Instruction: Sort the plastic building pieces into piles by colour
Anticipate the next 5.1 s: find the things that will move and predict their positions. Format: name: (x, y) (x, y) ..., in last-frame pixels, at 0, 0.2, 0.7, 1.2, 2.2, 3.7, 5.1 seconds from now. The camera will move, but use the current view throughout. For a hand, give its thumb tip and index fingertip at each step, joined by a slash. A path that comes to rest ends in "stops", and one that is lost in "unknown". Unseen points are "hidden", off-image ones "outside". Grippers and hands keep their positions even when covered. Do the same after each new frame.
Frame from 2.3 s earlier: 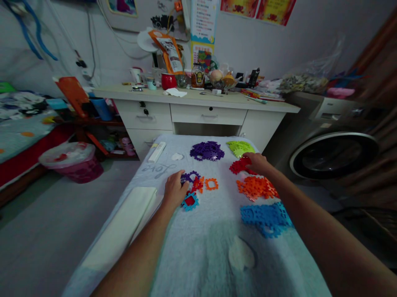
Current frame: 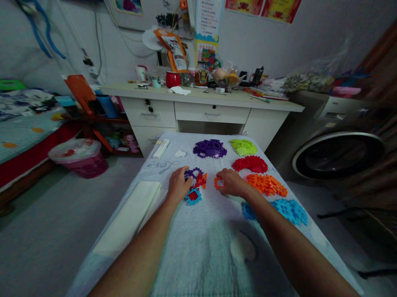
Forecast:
orange square frame piece: (220, 183) (236, 173) (243, 181) hidden hidden hidden hidden
small red plastic piece: (199, 181) (199, 181) (199, 181) (199, 181) (198, 182) (253, 154) hidden
purple square frame piece: (196, 173) (196, 173) (196, 173) (196, 173) (196, 173) (196, 173) (211, 156)
right hand: (222, 187)/(219, 178) (237, 180)/(231, 169) (244, 186)/(241, 178) (216, 190)/(212, 178) (204, 183)/(201, 182) (251, 153)/(249, 152) (209, 160)/(209, 153)

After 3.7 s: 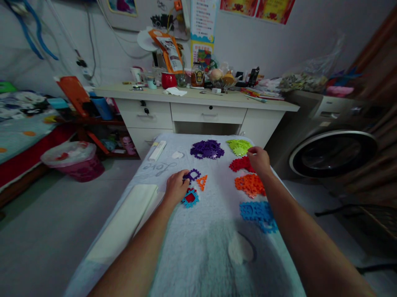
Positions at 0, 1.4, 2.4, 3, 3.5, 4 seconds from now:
purple square frame piece: (194, 175) (208, 157) (205, 148) hidden hidden hidden
purple square grid piece: (186, 178) (186, 178) (186, 178) (182, 179) (192, 162) (199, 146)
left hand: (187, 180)/(190, 172) (184, 181)/(187, 173) (177, 175)/(182, 169) (174, 173)/(177, 167) stops
right hand: (248, 154)/(246, 153) (206, 161)/(207, 154) (205, 152)/(202, 148) (187, 186)/(185, 176) (196, 166)/(195, 160) (203, 150)/(200, 146)

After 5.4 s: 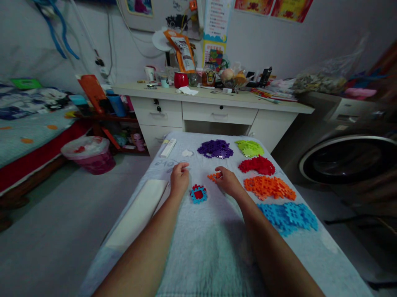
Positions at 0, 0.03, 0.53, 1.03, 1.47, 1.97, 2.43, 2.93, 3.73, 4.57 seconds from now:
orange triangle piece: (215, 177) (215, 177) (214, 179) (260, 176) hidden hidden hidden hidden hidden hidden
blue square frame piece: (198, 195) (198, 195) (198, 195) (198, 195) (198, 195) (198, 195) (200, 192) (213, 187) (230, 187) (304, 214)
right hand: (217, 179)/(215, 171) (217, 179)/(215, 171) (218, 183)/(216, 179) (262, 179)/(257, 173) (269, 182)/(269, 175) (212, 197)/(209, 185) (200, 199)/(198, 191) (216, 183)/(213, 186) (232, 194)/(228, 181) (303, 220)/(291, 203)

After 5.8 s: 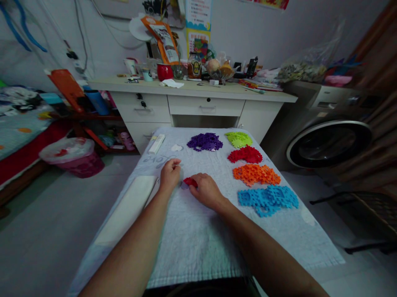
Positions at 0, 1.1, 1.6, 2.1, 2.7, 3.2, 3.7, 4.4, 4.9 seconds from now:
red solid square piece: (190, 181) (237, 148) hidden hidden hidden hidden hidden hidden hidden
left hand: (179, 167)/(181, 162) (179, 167)/(181, 162) (179, 166)/(181, 162) (179, 166)/(181, 162) (179, 167)/(181, 162) (179, 168)/(181, 162) (180, 167)/(182, 162) (194, 173)/(196, 169) (247, 224)/(247, 187)
right hand: (192, 186)/(189, 183) (238, 153)/(235, 143) (244, 153)/(240, 145) (230, 155)/(224, 146) (197, 177)/(198, 171) (198, 177)/(197, 171) (198, 178)/(198, 171) (286, 176)/(284, 176) (278, 186)/(277, 185)

